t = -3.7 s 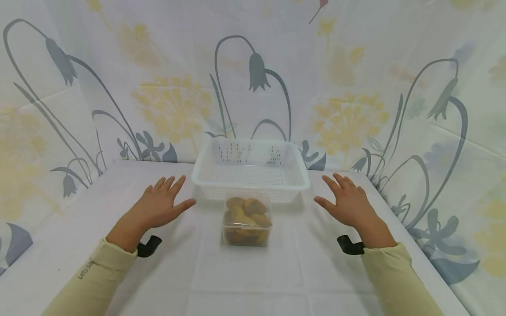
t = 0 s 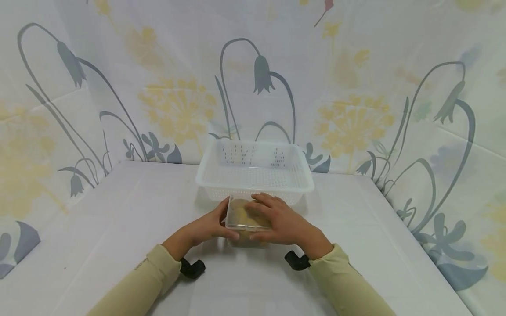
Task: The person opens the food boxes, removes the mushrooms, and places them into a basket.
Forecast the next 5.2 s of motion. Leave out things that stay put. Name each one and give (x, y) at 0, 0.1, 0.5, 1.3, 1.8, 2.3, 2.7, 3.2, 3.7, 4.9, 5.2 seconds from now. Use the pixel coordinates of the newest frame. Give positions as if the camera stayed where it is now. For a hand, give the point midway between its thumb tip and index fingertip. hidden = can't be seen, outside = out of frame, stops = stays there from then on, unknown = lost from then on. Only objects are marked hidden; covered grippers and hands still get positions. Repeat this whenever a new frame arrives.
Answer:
right hand: (251, 221) (250, 221) (246, 223) (244, 224) (245, 223) (246, 220) (252, 214) (263, 201) (273, 190) stops

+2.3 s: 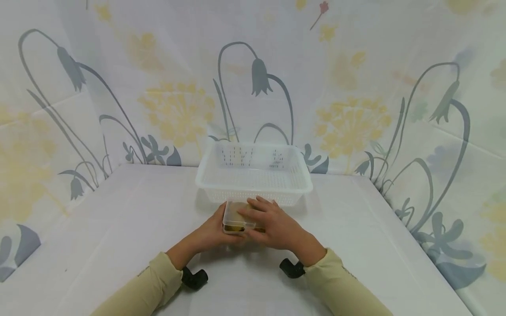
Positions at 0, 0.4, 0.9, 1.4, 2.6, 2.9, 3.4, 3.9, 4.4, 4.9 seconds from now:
left hand: (243, 219) (240, 217) (237, 218) (237, 221) (236, 223) (236, 223) (236, 223) (233, 224) stops
right hand: (244, 220) (251, 214) (261, 201) (271, 190) (274, 191) (274, 191) (274, 191) (271, 193) (266, 188) (261, 193)

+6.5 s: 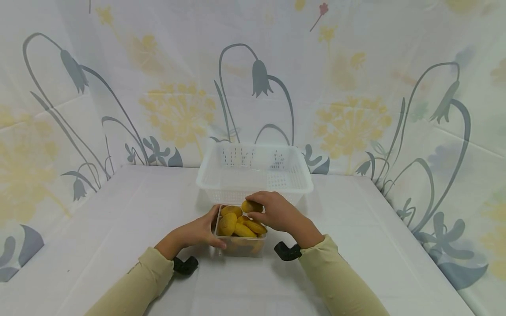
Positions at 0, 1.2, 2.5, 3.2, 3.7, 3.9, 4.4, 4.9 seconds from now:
yellow mushroom with round cap: (251, 206) (254, 200) (271, 189) (282, 182) (287, 175) (288, 174) (289, 177) (290, 180)
right hand: (249, 207) (251, 200) (272, 185) (283, 178) (288, 174) (289, 174) (290, 176) (290, 181)

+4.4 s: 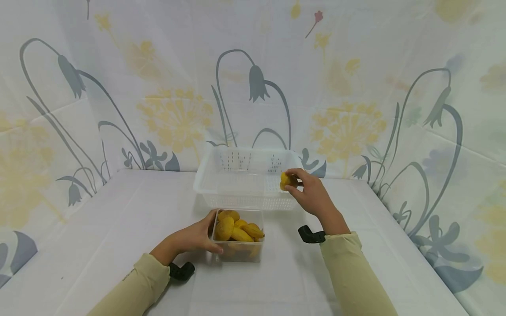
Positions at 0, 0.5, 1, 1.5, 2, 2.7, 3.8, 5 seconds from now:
yellow mushroom with round cap: (286, 181) (287, 184) (286, 185) (260, 187) stops
right hand: (287, 180) (287, 185) (287, 185) (286, 186) (278, 188) (268, 196) (256, 211) (250, 232)

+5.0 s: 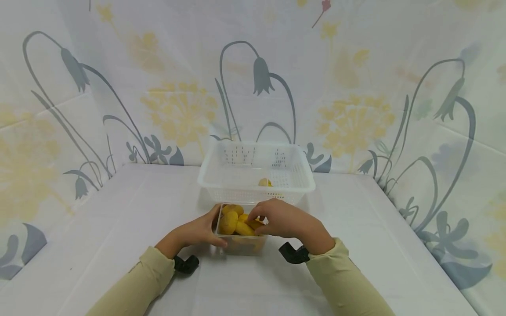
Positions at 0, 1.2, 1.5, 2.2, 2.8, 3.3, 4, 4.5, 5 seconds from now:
yellow mushroom with curved stem: (255, 225) (253, 218) (253, 215) (255, 209) (262, 199) (270, 190) (280, 183) (284, 179) (283, 177)
right hand: (254, 227) (255, 215) (256, 212) (261, 204) (270, 196) (279, 187) (290, 179) (294, 176) (292, 175)

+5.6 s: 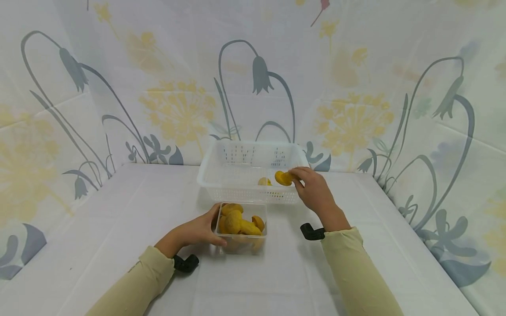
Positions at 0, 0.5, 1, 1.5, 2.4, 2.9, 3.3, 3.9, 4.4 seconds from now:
yellow mushroom with curved stem: (285, 178) (287, 178) (290, 181) (288, 196) stops
right hand: (292, 176) (295, 179) (296, 179) (295, 177) (274, 184) (264, 194) (256, 201) (247, 212) (242, 218)

